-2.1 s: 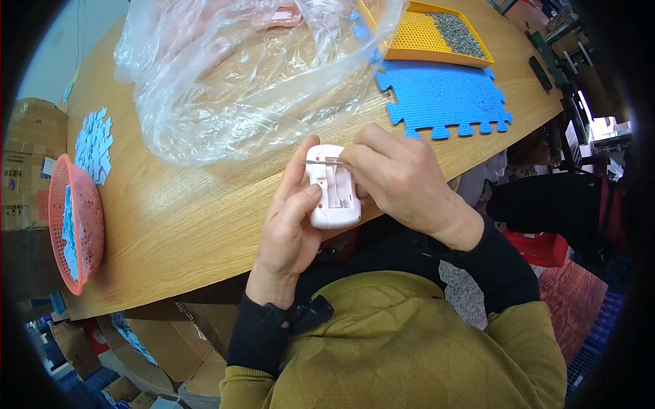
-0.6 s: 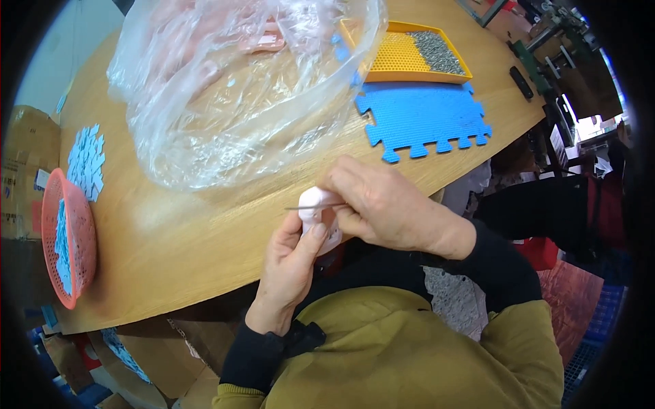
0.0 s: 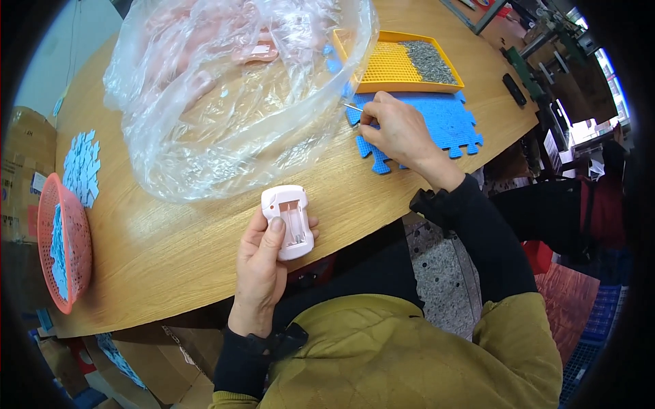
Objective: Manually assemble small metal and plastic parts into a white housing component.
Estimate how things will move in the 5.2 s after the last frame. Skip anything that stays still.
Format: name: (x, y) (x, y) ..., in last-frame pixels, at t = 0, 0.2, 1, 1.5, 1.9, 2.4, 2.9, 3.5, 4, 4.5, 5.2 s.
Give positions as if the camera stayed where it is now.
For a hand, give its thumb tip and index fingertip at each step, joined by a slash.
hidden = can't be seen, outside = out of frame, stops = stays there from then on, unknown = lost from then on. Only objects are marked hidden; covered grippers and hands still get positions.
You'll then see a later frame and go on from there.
pale pink plastic housing: (288, 221) (291, 220) (310, 209) (303, 208) (314, 229) (318, 228) (315, 231) (313, 235) (314, 234) (314, 236) (312, 240)
small thin screwdriver: (361, 110) (357, 106) (347, 167) (327, 202) (329, 188) (306, 208) (301, 212) (301, 216) (316, 196) (312, 205) (291, 211)
small metal spring contact: hidden hidden (325, 196) (329, 223) (322, 205) hidden hidden hidden hidden hidden hidden
left hand: (280, 219)/(290, 195) (283, 216)/(294, 193) (325, 204)/(328, 199) (323, 228)/(320, 219) (306, 231)/(293, 175) (305, 231)/(296, 182) (308, 233)/(299, 184) (304, 237)/(309, 189) (309, 237)/(309, 185) (311, 238)/(303, 187) (305, 220)/(314, 205)
right hand: (365, 124)/(370, 125) (366, 123)/(368, 122) (338, 201)/(341, 196) (340, 219)/(329, 210) (337, 204)/(330, 194) (323, 211)/(328, 204) (325, 211)/(324, 203) (323, 214)/(319, 205) (317, 203)/(311, 186) (319, 212)/(299, 195) (310, 213)/(306, 196)

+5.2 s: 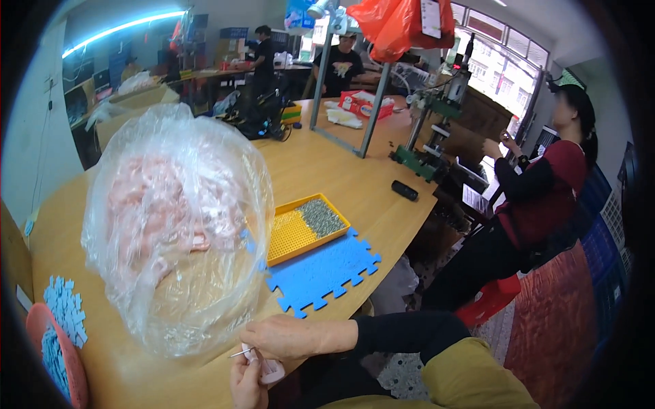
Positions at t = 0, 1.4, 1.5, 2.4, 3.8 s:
pale pink plastic housing: (265, 366) (258, 364) (251, 364) (126, 393) hidden
pale pink plastic housing: hidden hidden hidden (190, 260) (242, 358)
small thin screwdriver: (246, 351) (247, 368) (242, 360) hidden (319, 336)
left hand: (256, 354)/(261, 345) (255, 367)/(254, 352) (247, 368)/(247, 353) (139, 402)/(115, 389) (248, 367)/(226, 347)
right hand: (258, 350)/(253, 340) (261, 370)/(253, 356) (254, 364)/(243, 349) (213, 266)/(216, 261) (321, 338)/(312, 332)

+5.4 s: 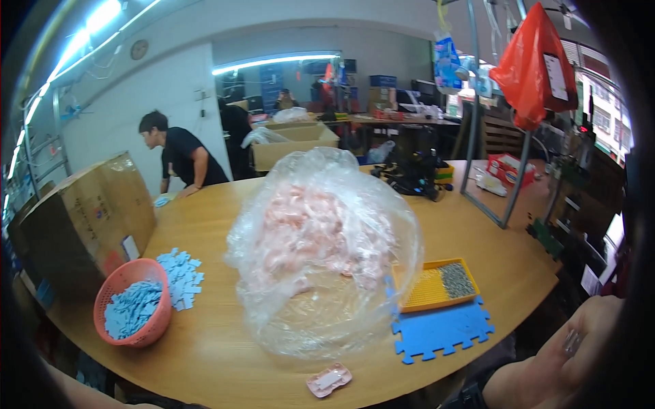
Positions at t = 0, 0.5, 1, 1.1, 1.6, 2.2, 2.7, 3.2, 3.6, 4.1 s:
pale pink plastic housing: (329, 380) (329, 380) (329, 380) (329, 380) (337, 375) (352, 351) stops
small thin screwdriver: hidden hidden hidden hidden (378, 383) (376, 338) (368, 343) (374, 339) stops

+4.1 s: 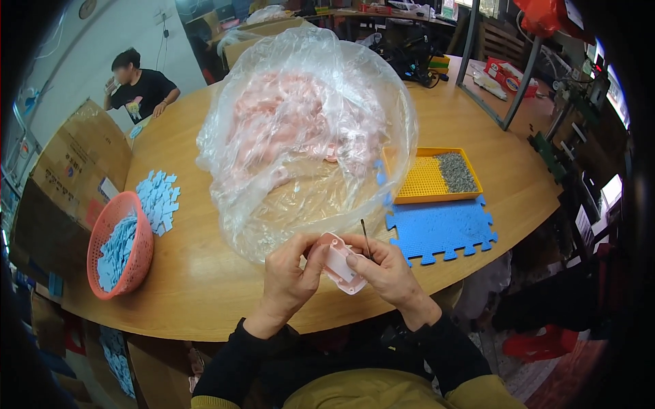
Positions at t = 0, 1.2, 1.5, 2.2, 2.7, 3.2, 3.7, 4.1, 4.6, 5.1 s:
pale pink plastic housing: (341, 263) (343, 265) (341, 264) (303, 264) (293, 272) (306, 271) (314, 269) (319, 265) (333, 275) (328, 266)
small thin screwdriver: (366, 240) (363, 249) (359, 254) (312, 277) (321, 271) (319, 273) (338, 263) (336, 272) (347, 269) (376, 252)
small metal spring contact: hidden hidden hidden hidden hidden hidden (326, 251) (326, 262) (339, 275) hidden
left hand: (325, 246)/(323, 242) (319, 251)/(328, 250) (320, 253)/(328, 250) (298, 257)/(313, 244) (281, 256)/(305, 242) (293, 264)/(307, 249) (296, 263)/(300, 244) (319, 263)/(325, 260) (333, 279)/(333, 278) (321, 261)/(307, 233)
right hand: (349, 256)/(338, 238) (346, 263)/(335, 247) (343, 267)/(333, 247) (317, 291)/(318, 259) (341, 281)/(327, 265) (330, 285)/(320, 268) (347, 278)/(337, 255) (349, 286)/(336, 264) (345, 279)/(344, 273) (378, 259)/(380, 257)

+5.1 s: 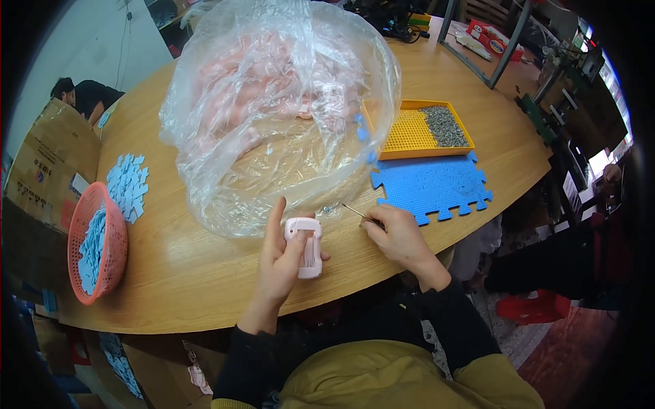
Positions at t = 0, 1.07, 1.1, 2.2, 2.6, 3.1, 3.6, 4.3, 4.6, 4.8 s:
pale pink plastic housing: (304, 246) (267, 233) (267, 232) (286, 261) (297, 276) (327, 245) (308, 274) (291, 275) (325, 282) (330, 278)
small thin screwdriver: (363, 216) (353, 224) (353, 224) (357, 225) (358, 225) (347, 227) (335, 229) (356, 299) (363, 274) hidden
left hand: (301, 231)/(283, 199) (264, 229)/(250, 205) (263, 230)/(249, 207) (275, 253)/(266, 219) (287, 268)/(280, 235) (315, 256)/(312, 226) (303, 268)/(297, 233) (282, 269)/(277, 233) (319, 274)/(318, 245) (329, 281)/(333, 266)
right hand: (366, 223)/(368, 221) (365, 236)/(369, 231) (375, 236)/(378, 228) (465, 227)/(461, 223) (367, 226)/(369, 223) (356, 229)/(357, 226) (354, 234)/(356, 233) (367, 294)/(374, 288) (361, 282)/(364, 276) (348, 281)/(350, 275)

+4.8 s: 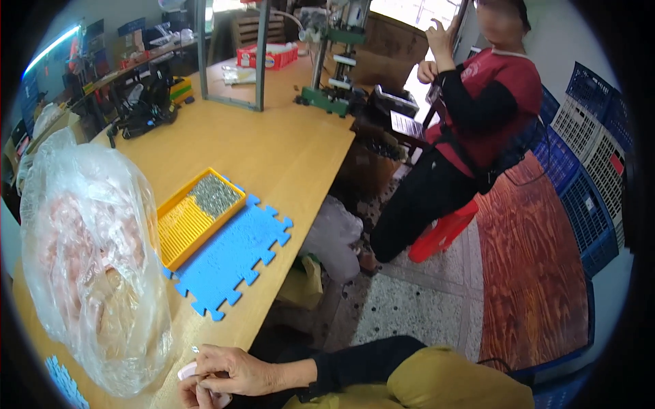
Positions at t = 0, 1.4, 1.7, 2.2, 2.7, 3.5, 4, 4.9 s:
pale pink plastic housing: (203, 383) (234, 378) (233, 377) (212, 382) (217, 385) (219, 385) (221, 385) (212, 388)
small thin screwdriver: hidden (356, 241) (260, 348) (230, 366) (205, 363) (209, 370) (215, 375) (217, 380)
small metal spring contact: hidden (230, 375) (241, 368) (234, 377) (213, 367) hidden hidden hidden
left hand: (203, 386)/(199, 373) (232, 374)/(234, 374) (241, 375)/(241, 377) (229, 387)/(219, 378) (205, 389)/(194, 359) (206, 387)/(198, 360) (208, 388)/(200, 361) (200, 390)/(194, 361)
right hand: (206, 382)/(205, 377) (355, 251)/(350, 250) (255, 354)/(246, 349) (229, 377)/(224, 373) (209, 372)/(206, 368) (216, 371)/(214, 365) (219, 372)/(214, 368) (218, 372)/(209, 369)

